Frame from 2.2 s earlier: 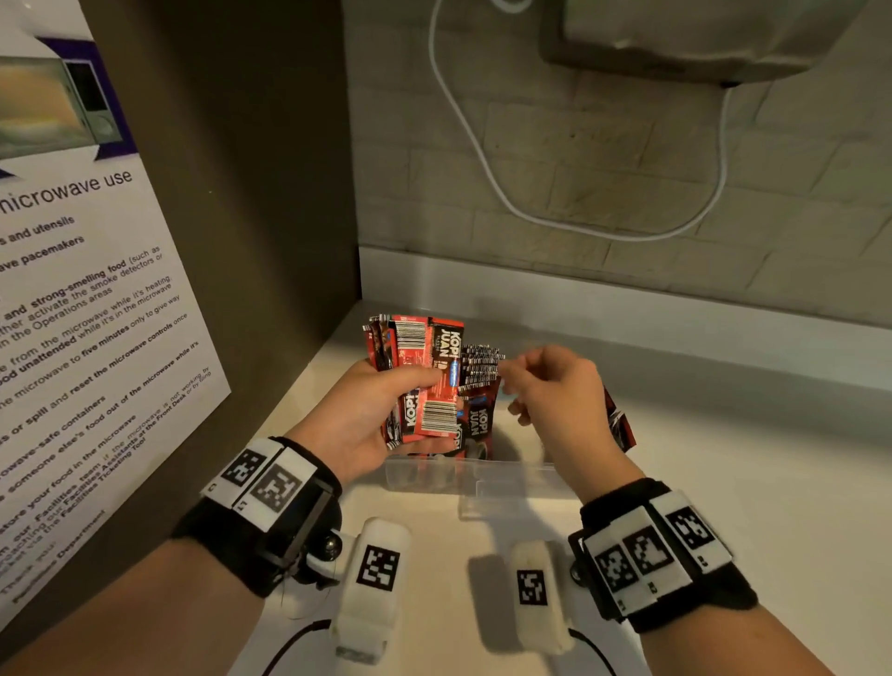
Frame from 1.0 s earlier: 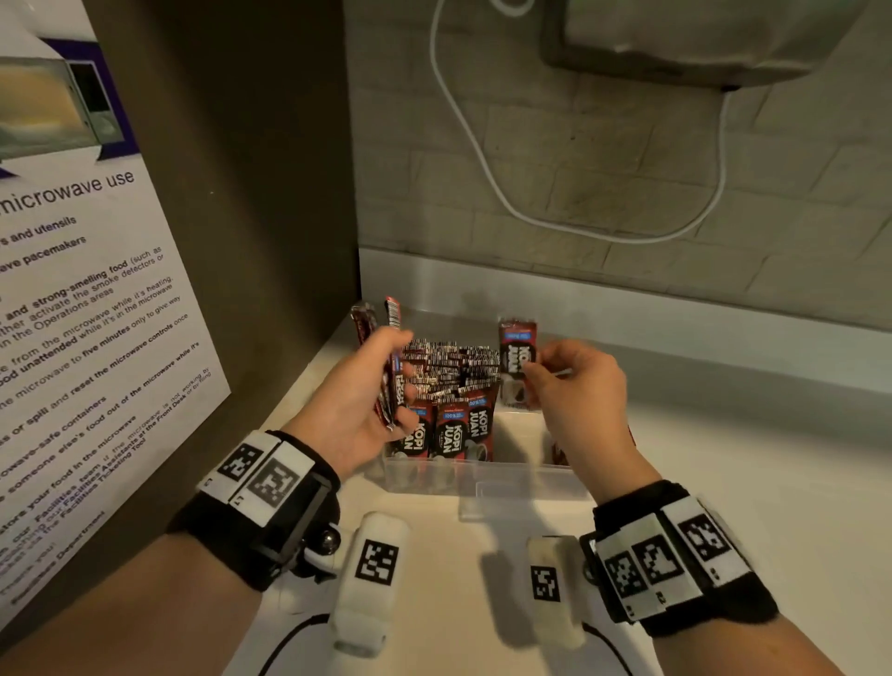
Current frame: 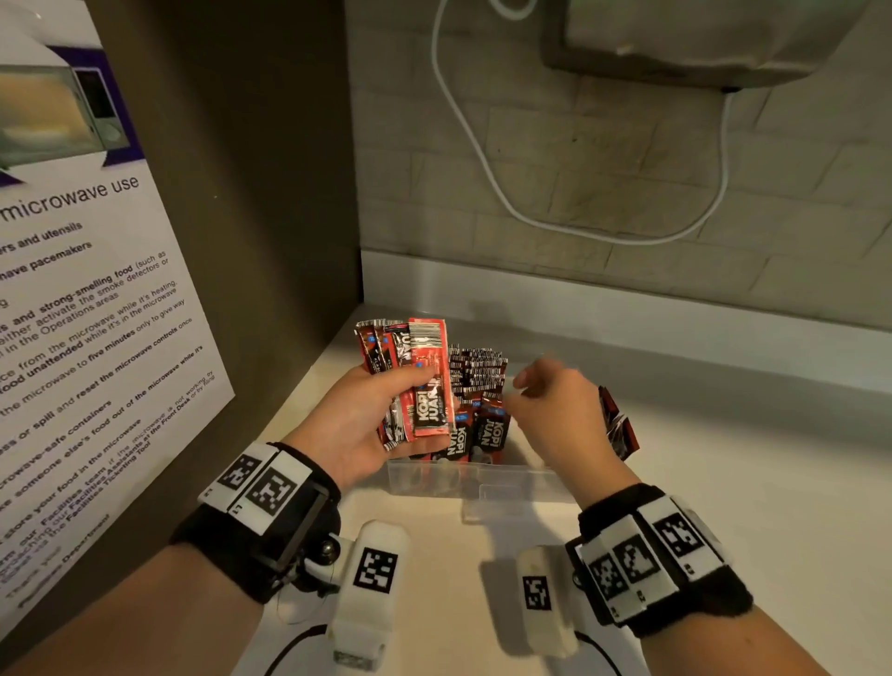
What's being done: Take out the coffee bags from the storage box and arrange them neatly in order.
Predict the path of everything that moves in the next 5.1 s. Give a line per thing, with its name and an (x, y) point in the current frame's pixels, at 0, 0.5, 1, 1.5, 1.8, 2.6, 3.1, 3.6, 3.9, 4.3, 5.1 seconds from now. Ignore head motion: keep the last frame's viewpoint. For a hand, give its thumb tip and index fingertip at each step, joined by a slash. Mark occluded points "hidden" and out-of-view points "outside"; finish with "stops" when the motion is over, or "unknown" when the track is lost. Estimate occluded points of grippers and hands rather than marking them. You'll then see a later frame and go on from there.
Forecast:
bunch of red coffee sachets: (404, 382) (420, 387) (372, 345) (384, 345) (452, 358) (468, 369) (470, 364) (425, 354) (426, 375) (426, 361) (377, 357)
red Kopi Juan coffee sachet: (428, 376) (471, 390) (453, 383) (518, 415) (497, 427) (494, 429) (493, 430) (485, 434) (485, 434) (485, 434) hidden
red Kopi Juan coffee sachet: hidden hidden hidden hidden hidden hidden hidden (445, 366) (460, 384) (484, 365) (507, 401)
left hand: (440, 371)/(439, 362) (469, 370)/(470, 376) (439, 342)/(409, 329) (420, 317)/(419, 332) (468, 376)/(468, 374) (504, 376)/(496, 374) (509, 369)/(501, 367) (468, 336)/(467, 345) (472, 346)/(484, 381) (475, 385)/(462, 361) (407, 331)/(413, 337)
right hand: (504, 393)/(513, 390) (481, 375)/(482, 366) (485, 384)/(481, 365) (517, 426)/(513, 414) (506, 436)/(514, 434) (493, 437)/(501, 442) (481, 439)/(490, 444) (499, 332)/(496, 338) (501, 338)/(502, 341) (501, 327)/(499, 328) (514, 399)/(514, 402)

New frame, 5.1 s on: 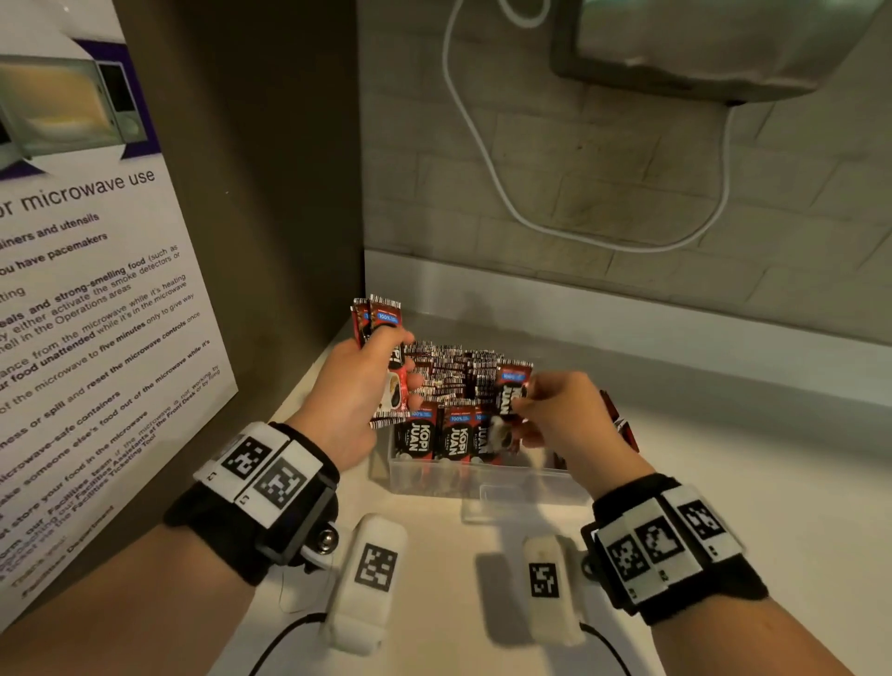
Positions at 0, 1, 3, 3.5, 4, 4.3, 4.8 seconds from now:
bunch of red coffee sachets: (383, 355) (395, 370) (407, 387) (433, 392) (436, 399) (423, 404) (415, 400)
red Kopi Juan coffee sachet: hidden hidden hidden (451, 383) (503, 350) (542, 362) (518, 389)
left hand: (414, 331)/(419, 337) (425, 345)/(431, 356) (441, 359)/(443, 374) (474, 370)/(476, 373) (488, 399)/(482, 391) (454, 374)/(455, 382) (433, 364)/(443, 364)
right hand: (516, 401)/(515, 404) (474, 449)/(494, 438) (522, 360)/(527, 360) (491, 300)/(495, 311) (534, 317)/(534, 312) (552, 324)/(555, 323) (536, 357)/(530, 358)

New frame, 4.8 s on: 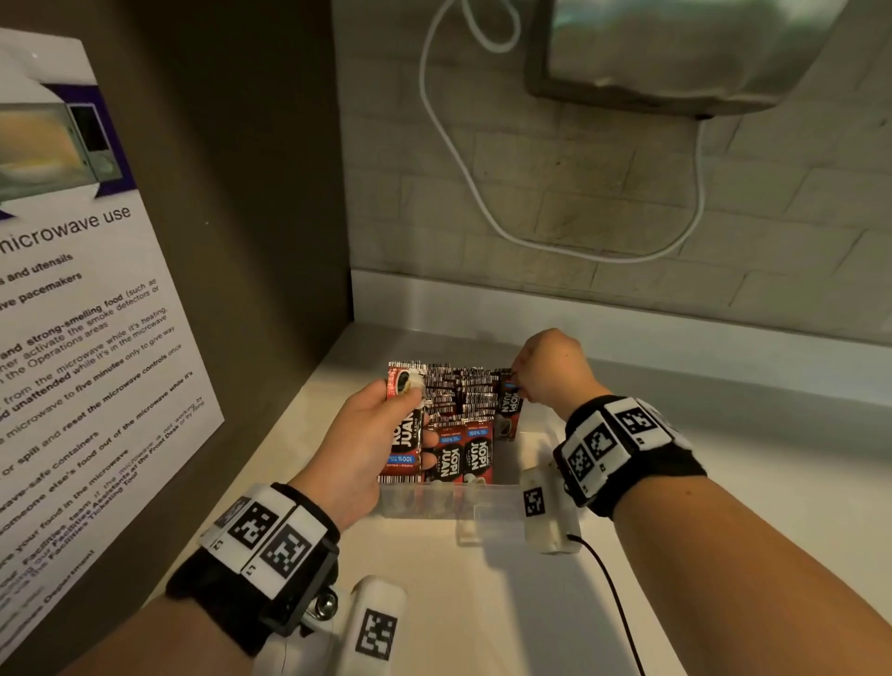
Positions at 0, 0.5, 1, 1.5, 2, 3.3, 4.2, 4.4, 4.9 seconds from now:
bunch of red coffee sachets: (404, 422) (429, 428) hidden hidden hidden hidden hidden hidden hidden
thick bunch of red coffee sachets: (585, 442) (585, 442) (585, 442) (585, 442) (585, 442) (585, 442) (585, 442) (605, 452) (605, 446)
red Kopi Juan coffee sachet: hidden hidden (458, 412) (489, 406) (517, 407) (508, 407) stops
left hand: (421, 386)/(431, 385) (431, 435)/(458, 401) (472, 441)/(483, 405) (473, 400)/(467, 378) (473, 453)/(479, 441) (466, 485)/(480, 484) (612, 495)/(566, 404) (631, 513)/(574, 436) (631, 501)/(583, 458)
right hand: (525, 371)/(519, 372) (518, 373)/(521, 370) (473, 368)/(473, 358) (470, 375)/(467, 355) (533, 371)/(523, 379) (519, 380)/(524, 369) (571, 387)/(595, 384) (574, 417)/(578, 408) (586, 426)/(577, 417)

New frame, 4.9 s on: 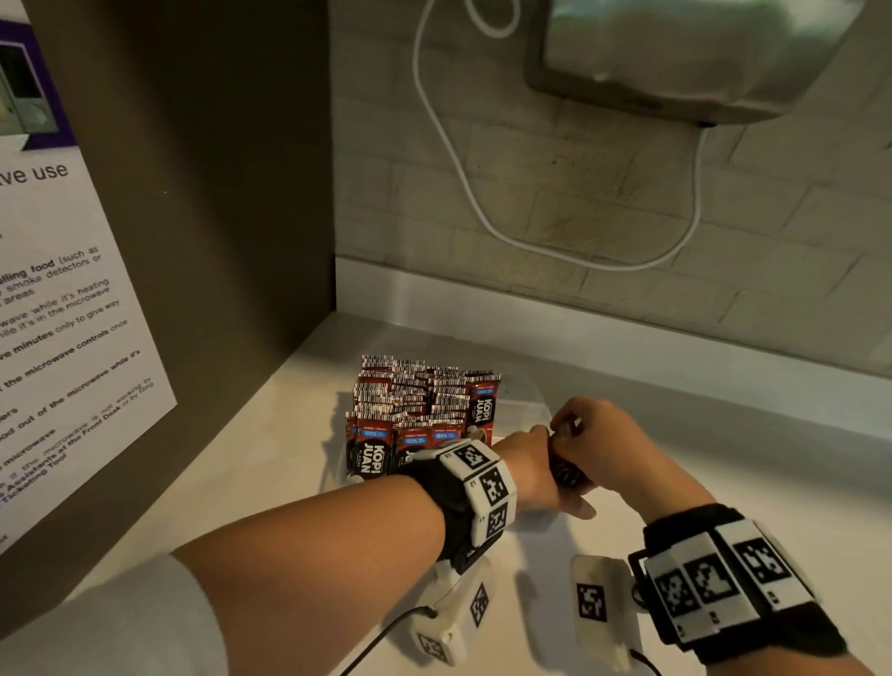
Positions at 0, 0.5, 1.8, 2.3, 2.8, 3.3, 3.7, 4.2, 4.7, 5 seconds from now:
thick bunch of red coffee sachets: (564, 463) (537, 385) (410, 372) (397, 364) (418, 354) (382, 369) (259, 374) (257, 386) (336, 403) (407, 386)
red Kopi Juan coffee sachet: hidden hidden hidden hidden (379, 572) (379, 572) (394, 614) (361, 599) (499, 402) (494, 430)
red Kopi Juan coffee sachet: hidden hidden hidden hidden hidden hidden hidden hidden (400, 389) (448, 384)
left hand: (599, 517)/(555, 469) (557, 404)/(557, 396) (435, 312)/(462, 349) (407, 324)/(471, 356) (438, 339)/(482, 352) (471, 339)/(469, 343) (311, 314)/(324, 310) (346, 352)/(359, 344) (417, 413)/(439, 383) (461, 416)/(491, 373)
right hand: (559, 437)/(550, 426) (551, 347)/(543, 350) (439, 354)/(467, 351) (411, 400)/(440, 369) (431, 377)/(455, 361) (400, 414)/(408, 352) (373, 627)/(390, 574) (389, 615)/(357, 614) (502, 375)/(506, 408) (473, 418)/(462, 418)

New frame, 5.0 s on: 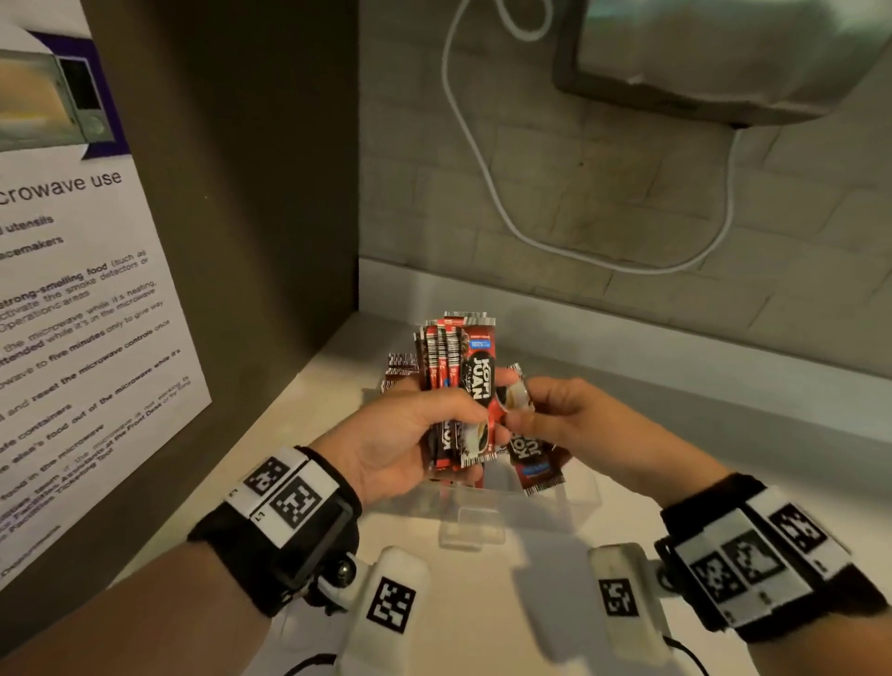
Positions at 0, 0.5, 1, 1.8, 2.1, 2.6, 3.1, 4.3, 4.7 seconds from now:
thick bunch of red coffee sachets: (459, 393) (448, 410) (411, 395) (411, 400) (407, 400) (416, 404) (431, 414) (394, 406) (393, 408)
red Kopi Juan coffee sachet: (527, 435) (550, 361) (511, 424) hidden hidden hidden hidden hidden hidden
small stack of red coffee sachets: hidden hidden hidden (503, 415) (515, 405) (547, 413) (538, 426) stops
red Kopi Juan coffee sachet: (479, 387) (469, 404) (431, 382) (433, 391) (429, 389) (437, 394) (452, 410) (555, 428) (554, 430)
left hand: (493, 420)/(521, 377) (490, 422)/(507, 392) (446, 381)/(467, 384) (448, 389)/(465, 390) (444, 388)/(462, 392) (453, 394)/(471, 399) (469, 420)/(481, 408) (424, 405)/(435, 399) (426, 404)/(434, 398)
right hand: (502, 421)/(490, 421) (585, 351)/(583, 342) (534, 396)/(533, 397) (499, 400)/(490, 368) (525, 396)/(522, 376) (555, 405)/(552, 383) (551, 390)/(565, 351) (570, 404)/(573, 403) (567, 401)/(571, 396)

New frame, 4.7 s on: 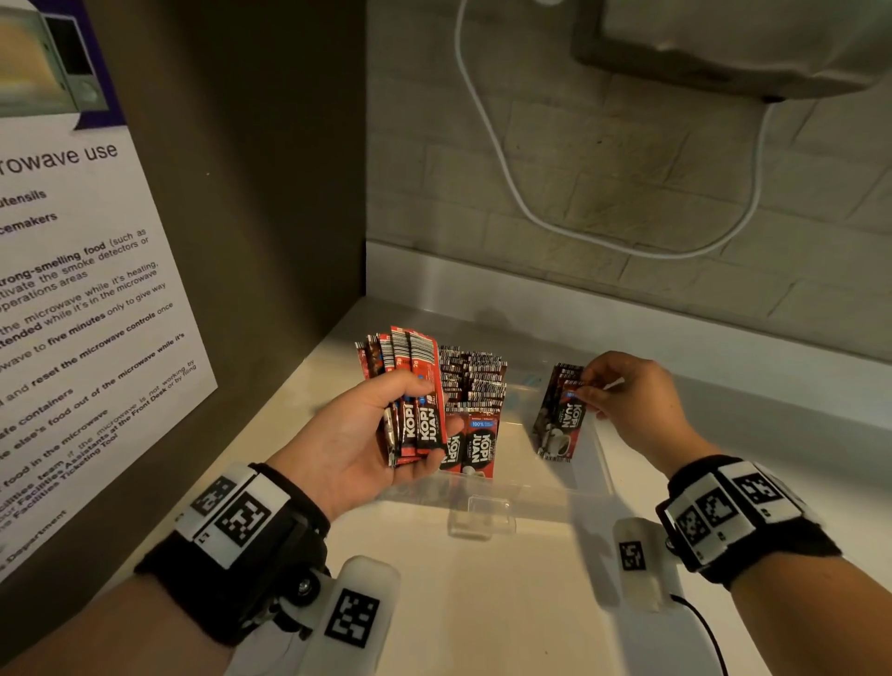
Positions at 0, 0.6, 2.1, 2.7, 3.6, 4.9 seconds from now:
thick bunch of red coffee sachets: (403, 396) (446, 414) (398, 381) (415, 391) (420, 394) (555, 406)
red Kopi Juan coffee sachet: (425, 393) (494, 423) (568, 428) (566, 448) (566, 448) hidden
red Kopi Juan coffee sachet: hidden hidden (412, 375) (429, 385) (507, 379) hidden
left hand: (437, 392)/(445, 386) (489, 428)/(489, 404) (447, 359)/(441, 362) (448, 386)/(455, 380) (472, 368)/(474, 371) (588, 389)/(583, 398)
right hand: (580, 390)/(584, 385) (509, 379)/(516, 356) (590, 409)/(595, 412) (590, 406)/(596, 407) (531, 415)/(548, 401) (558, 477)/(593, 412)

